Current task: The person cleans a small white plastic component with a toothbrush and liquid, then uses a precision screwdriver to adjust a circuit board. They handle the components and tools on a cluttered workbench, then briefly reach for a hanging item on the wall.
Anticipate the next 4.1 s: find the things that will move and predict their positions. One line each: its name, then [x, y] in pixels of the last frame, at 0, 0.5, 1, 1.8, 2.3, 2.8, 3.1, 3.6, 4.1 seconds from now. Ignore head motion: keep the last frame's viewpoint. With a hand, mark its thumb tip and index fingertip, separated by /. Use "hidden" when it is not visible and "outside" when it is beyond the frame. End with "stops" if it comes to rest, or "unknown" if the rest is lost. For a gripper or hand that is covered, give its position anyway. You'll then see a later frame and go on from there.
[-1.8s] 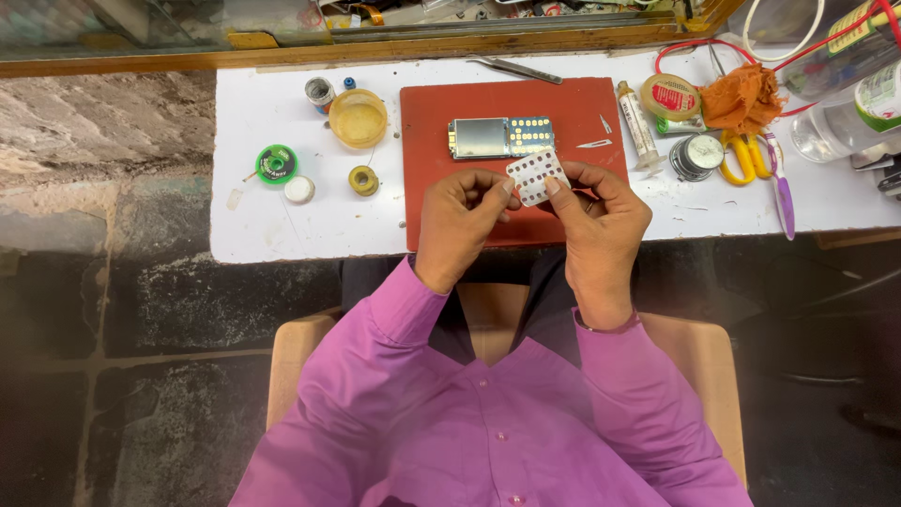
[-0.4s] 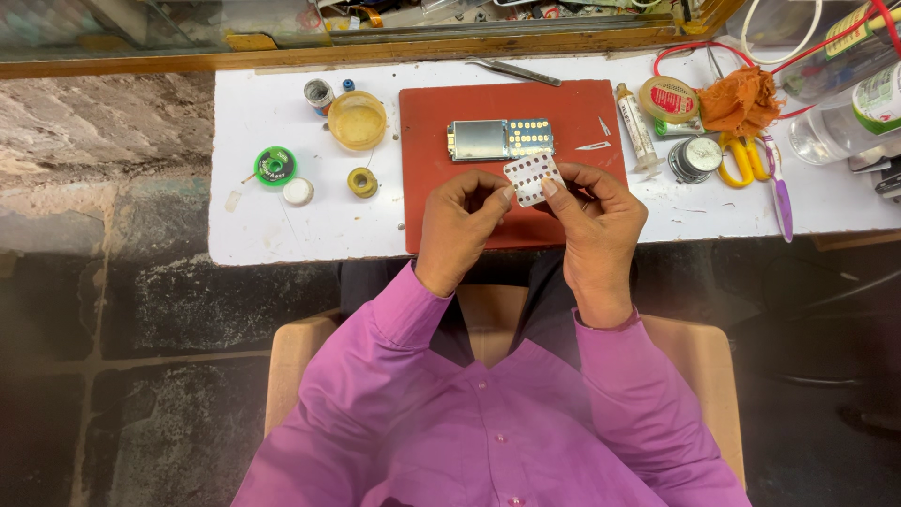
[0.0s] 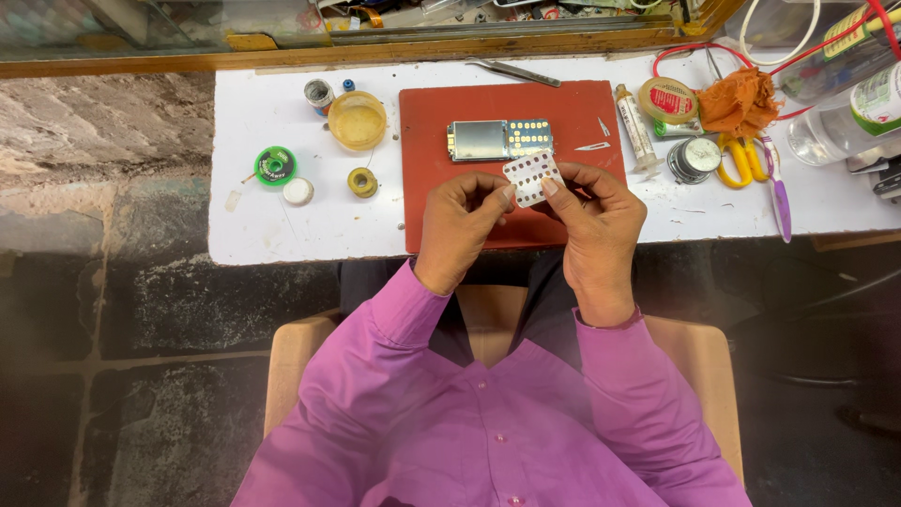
white keypad dome sheet: [532, 179] [535, 179] [529, 180] [518, 191] stops
clear plastic Relife bottle: [850, 117] [850, 117] [850, 117] [850, 117] [850, 117] [850, 117] [850, 117] [889, 102] [673, 279]
left hand: [510, 191]/[513, 192] [509, 193]/[514, 196] [504, 193]/[510, 192] [490, 192]/[488, 193] [482, 197]/[478, 193] [480, 203]/[475, 201] [479, 201]/[473, 198] [481, 201]/[474, 198] [592, 377]/[573, 274]
right hand: [551, 182]/[554, 166] [552, 182]/[556, 168] [546, 187]/[548, 168] [534, 195]/[541, 186] [558, 193]/[564, 187] [867, 226]/[890, 224] outside outside [760, 217]/[765, 171]

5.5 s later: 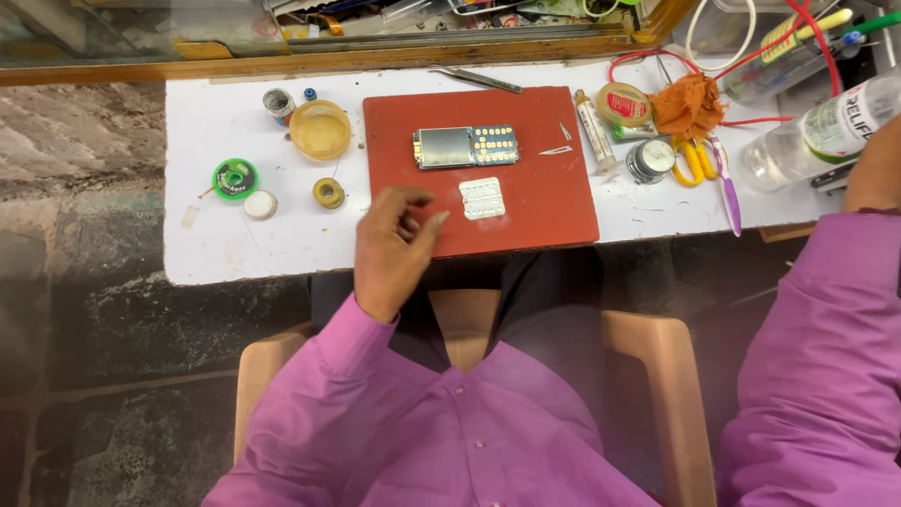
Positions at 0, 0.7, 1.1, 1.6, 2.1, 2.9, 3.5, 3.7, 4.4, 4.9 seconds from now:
white keypad dome sheet: [481, 199] [481, 199] [481, 199] [481, 199] [481, 199] [481, 199] [498, 206] [494, 202] [482, 201] [482, 201]
clear plastic Relife bottle: [824, 134] [785, 133] stops
orange cloth: [687, 107] [691, 84] [653, 73] hidden hidden [713, 85] [718, 118] stops
left hand: [445, 217]/[429, 199] [432, 172]/[412, 111] [432, 173]/[408, 110] [434, 171]/[406, 106] [434, 169]/[405, 105] [432, 169]/[409, 113] [500, 229]/[506, 179] [495, 219]/[497, 170] [420, 198]/[412, 177] [406, 192]/[399, 180]
right hand: [839, 92]/[860, 65] [660, 124]/[653, 106] [658, 90]/[649, 76] [460, 165]/[440, 151] [467, 169]/[447, 166] [764, 86]/[756, 71] [667, 182]/[672, 169] [646, 180]/[655, 167] [864, 150]/[863, 137] [822, 33]/outside

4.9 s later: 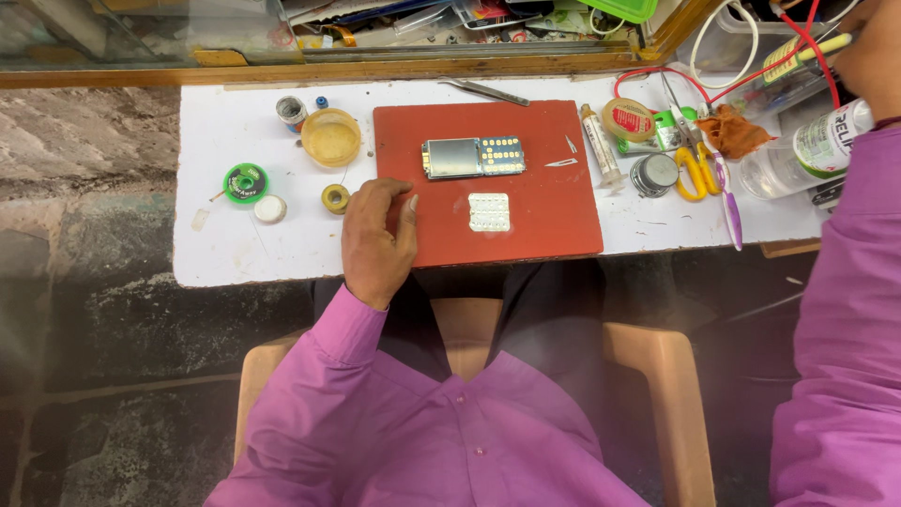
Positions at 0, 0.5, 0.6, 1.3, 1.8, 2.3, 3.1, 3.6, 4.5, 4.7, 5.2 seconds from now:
purple and white toothbrush: [728, 200] [728, 200] [728, 200] [728, 200] [728, 200] [728, 200] [691, 220] [518, 247] [518, 227] [556, 220] [554, 230]
left hand: [413, 201]/[406, 189] [415, 200]/[409, 189] [415, 200]/[409, 189] [415, 201]/[411, 191] [437, 217]/[429, 205] [450, 233]/[446, 220] [456, 233]/[465, 212] stops
right hand: [821, 56]/[838, 20] [795, 62]/[809, 20] [796, 63]/[807, 22] [815, 56]/[814, 24] [638, 168]/[617, 153] [721, 198]/[730, 185] [688, 253]/[690, 230] [558, 269]/[550, 241] [568, 252]/[555, 225] [602, 250]/[589, 225] [599, 261]/[586, 235]

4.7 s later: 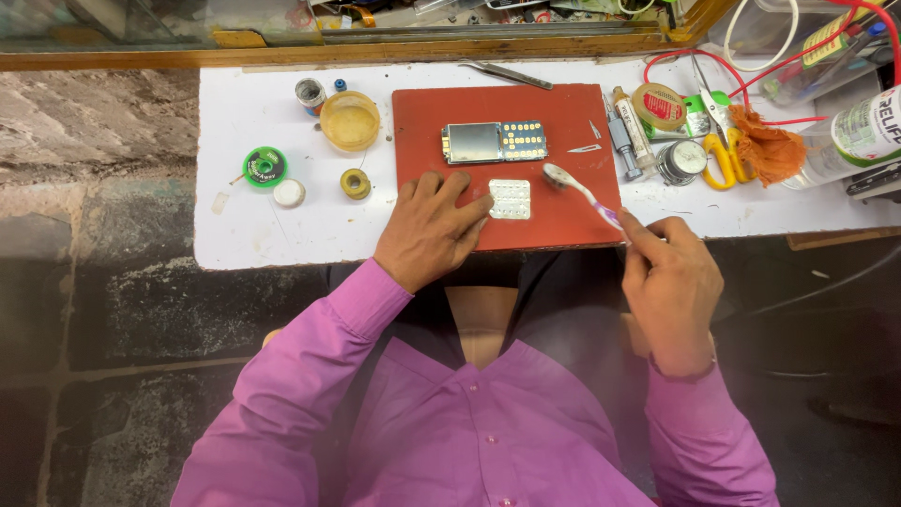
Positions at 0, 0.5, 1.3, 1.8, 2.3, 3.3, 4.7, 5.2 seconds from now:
purple and white toothbrush: [597, 206] [596, 216] [575, 225] [571, 248] [561, 249] [564, 229] [759, 162] [759, 162]
grey precision screwdriver: [621, 139] [621, 139] [621, 139] [621, 139] [621, 139] [621, 139] [618, 137] [623, 176]
right hand: [627, 240]/[614, 214] [624, 252]/[611, 224] [602, 263]/[590, 234] [600, 283]/[591, 255] [592, 283]/[586, 257] [595, 263]/[589, 237] [617, 160]/[631, 149] [636, 175]/[639, 154]

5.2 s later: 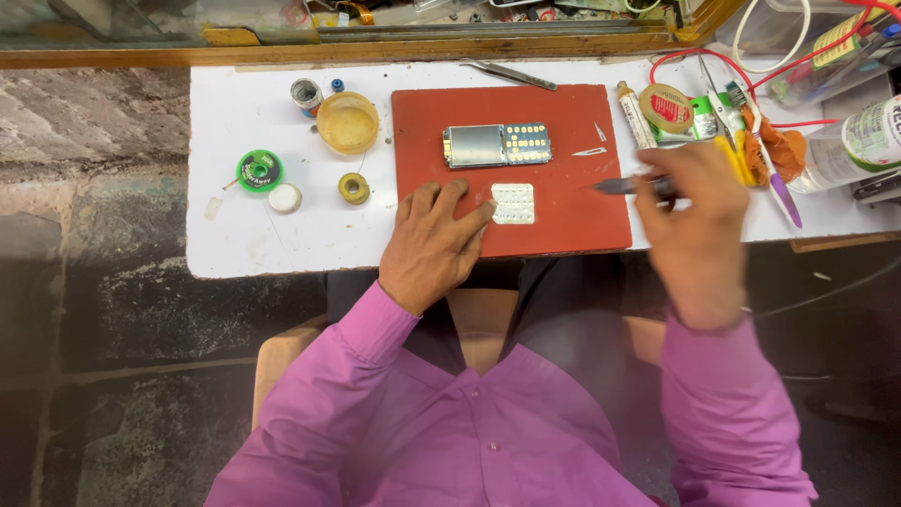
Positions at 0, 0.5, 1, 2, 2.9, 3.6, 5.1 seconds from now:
grey precision screwdriver: [633, 186] [595, 224] [592, 226] [586, 222] [588, 211] [586, 210] [581, 206]
right hand: [643, 181]/[647, 159] [574, 219]/[570, 206] [557, 228]/[561, 216] [555, 227]/[556, 213] [556, 213]/[558, 199] stops

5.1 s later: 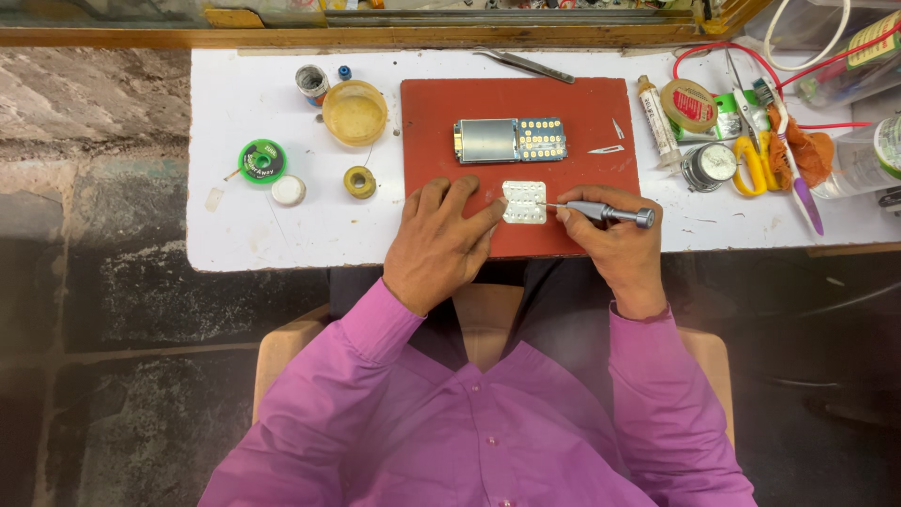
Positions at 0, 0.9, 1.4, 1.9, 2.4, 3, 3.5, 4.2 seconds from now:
grey precision screwdriver: [595, 210] [599, 198] [592, 195] [593, 204] [587, 206] [582, 218] stops
right hand: [563, 211]/[565, 198] [563, 196]/[566, 182] [558, 195]/[561, 182] [560, 204]/[560, 192] [556, 210]/[558, 198] [551, 223]/[552, 210] stops

